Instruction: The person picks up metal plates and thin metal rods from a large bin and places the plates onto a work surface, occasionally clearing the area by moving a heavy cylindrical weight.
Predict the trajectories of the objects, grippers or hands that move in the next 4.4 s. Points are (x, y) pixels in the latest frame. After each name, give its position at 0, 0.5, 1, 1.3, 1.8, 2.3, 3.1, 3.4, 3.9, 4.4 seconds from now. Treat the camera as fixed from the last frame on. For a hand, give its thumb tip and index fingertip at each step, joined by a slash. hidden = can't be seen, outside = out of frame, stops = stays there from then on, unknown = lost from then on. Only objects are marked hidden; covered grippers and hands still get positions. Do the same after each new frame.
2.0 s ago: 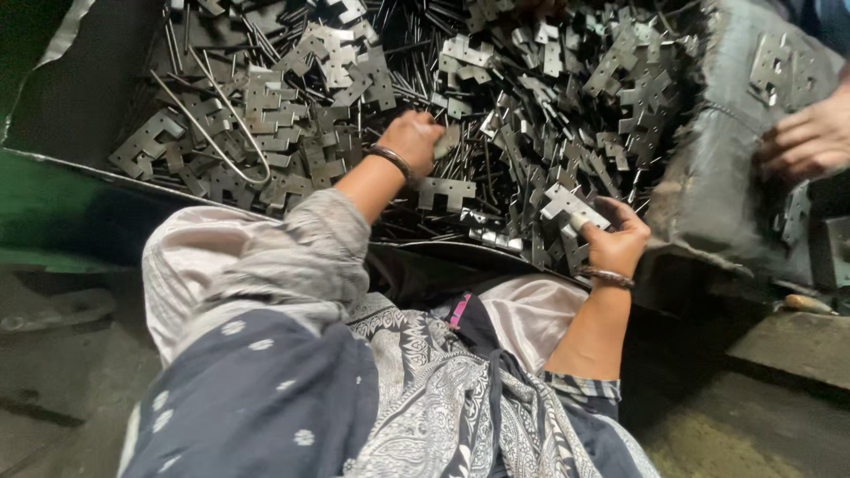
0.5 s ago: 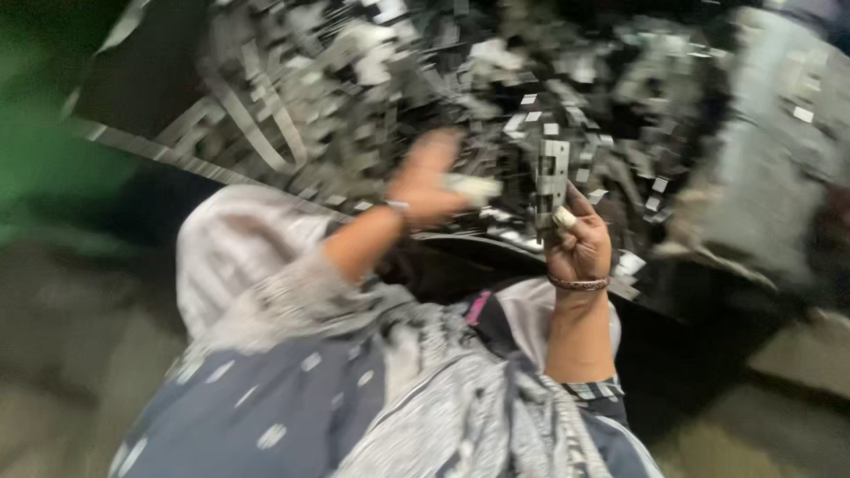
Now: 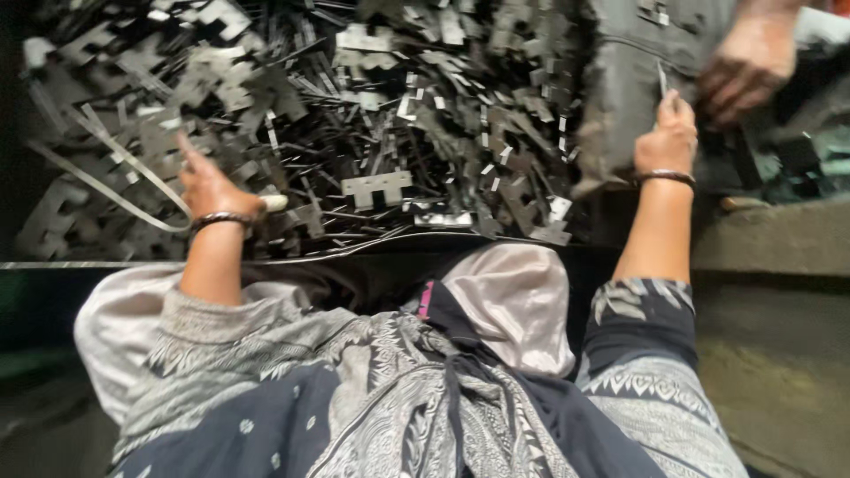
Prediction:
notched metal hinge plate: (663, 82) (653, 102) stops
notched metal hinge plate: hidden (271, 180) (318, 148) (326, 144) (318, 175) (333, 178) (265, 136) (337, 186) (402, 166) hidden
notched metal hinge plate: hidden hidden (446, 174) (450, 174) (441, 169) (447, 160) (465, 148) (423, 160) (417, 153) (660, 88)
left hand: (266, 200)/(174, 134) (293, 196)/(272, 171) (315, 168)/(304, 153) (319, 169)/(312, 162) (315, 198)/(309, 174) (317, 178)/(315, 180) (276, 144)/(293, 137) (345, 181)/(350, 165) (360, 218)/(341, 163) (339, 215)/(330, 173)
right hand: (656, 122)/(667, 83) (432, 152)/(440, 142) (463, 173)/(466, 137) (459, 170)/(463, 151) (456, 170)/(461, 155) (463, 172)/(457, 154) (471, 170)/(474, 146) (432, 189)/(431, 156) (435, 181)/(432, 148) (658, 104)/(671, 75)

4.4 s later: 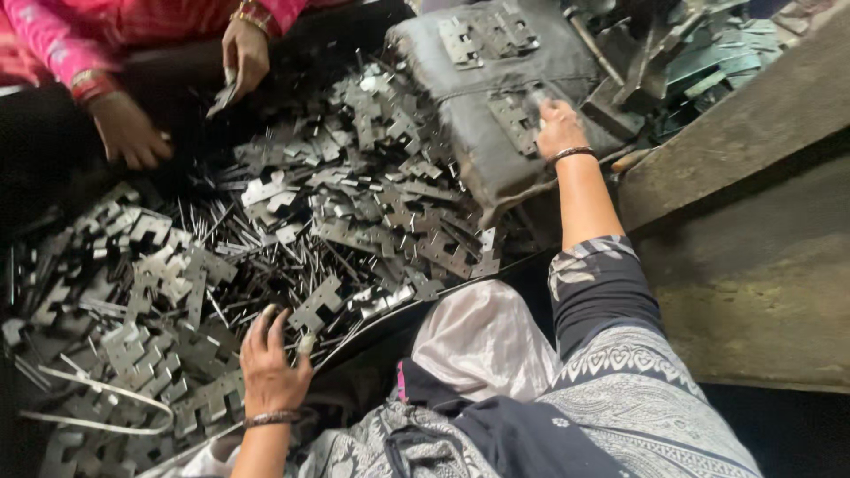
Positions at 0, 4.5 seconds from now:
right hand: (550, 119)/(548, 92) (384, 314)/(386, 303)

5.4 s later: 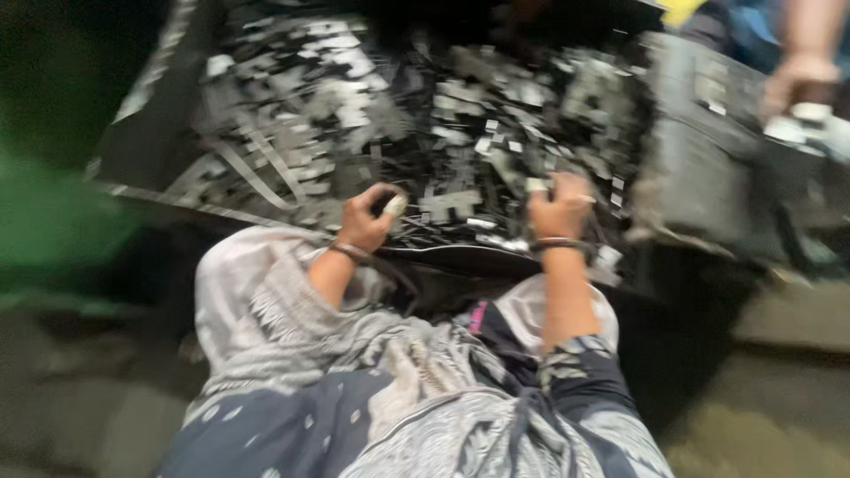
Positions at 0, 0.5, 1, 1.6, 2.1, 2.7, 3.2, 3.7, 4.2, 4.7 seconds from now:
notched metal hinge plate: hidden hidden (482, 221) (478, 219) (513, 214) (522, 190) (438, 239) (764, 165) (723, 192) (723, 192)
notched metal hinge plate: hidden hidden hidden (321, 154) (354, 177) (382, 196) (437, 222) hidden hidden hidden
left hand: (397, 199)/(394, 191) (270, 173)/(260, 161) (347, 198)/(314, 165) (307, 139)/(319, 120) (389, 241)/(388, 229) (380, 212)/(393, 201) (436, 200)/(455, 199) (366, 203)/(349, 170) (357, 197)/(345, 182) (320, 185)/(325, 153)
right hand: (536, 188)/(547, 176) (588, 184)/(589, 168) (496, 225)/(495, 205) (482, 244)/(484, 212) (524, 228)/(521, 203) (535, 198)/(538, 181) (449, 245)/(447, 211) (740, 186)/(767, 149) (475, 222)/(453, 193) (484, 204)/(472, 191)

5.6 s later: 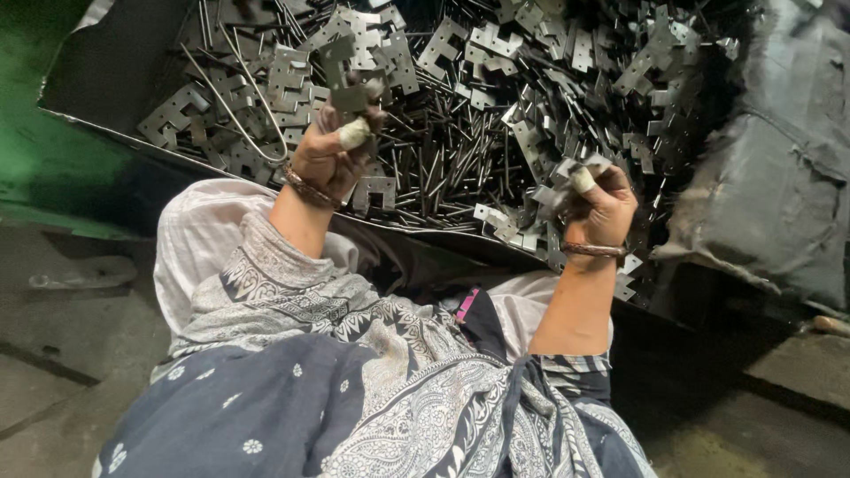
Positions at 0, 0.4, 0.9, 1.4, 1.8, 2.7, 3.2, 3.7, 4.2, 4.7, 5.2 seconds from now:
notched metal hinge plate: (566, 185) (557, 192) (556, 190) (536, 162) (482, 169) (797, 210) (797, 210) hidden hidden hidden hidden
notched metal hinge plate: (347, 82) (405, 107) (443, 152) (426, 155) (467, 171) hidden hidden hidden hidden hidden hidden
notched metal hinge plate: hidden hidden hidden hidden hidden hidden (398, 95) (459, 162) (423, 141) (530, 154) hidden
notched metal hinge plate: hidden hidden hidden hidden hidden hidden (603, 163) (592, 195) (559, 157) (552, 150) (784, 169)
left hand: (352, 130)/(364, 87) (423, 138)/(429, 101) (445, 175)/(435, 160) (434, 141)/(448, 134) (474, 198)/(467, 173) (429, 172)/(429, 160) (427, 137)/(435, 76) (453, 186)/(444, 171) (444, 140)/(445, 134) (462, 178)/(432, 143) (358, 166)/(358, 143)
right hand: (583, 175)/(596, 169) (567, 178)/(582, 167) (563, 181)/(577, 168) (531, 182)/(546, 149) (499, 195)/(500, 170) (550, 212)/(563, 173) (627, 153)/(638, 139) (617, 178)/(612, 176) (545, 184)/(579, 137) (569, 183)/(570, 157) (769, 193)/(804, 164)

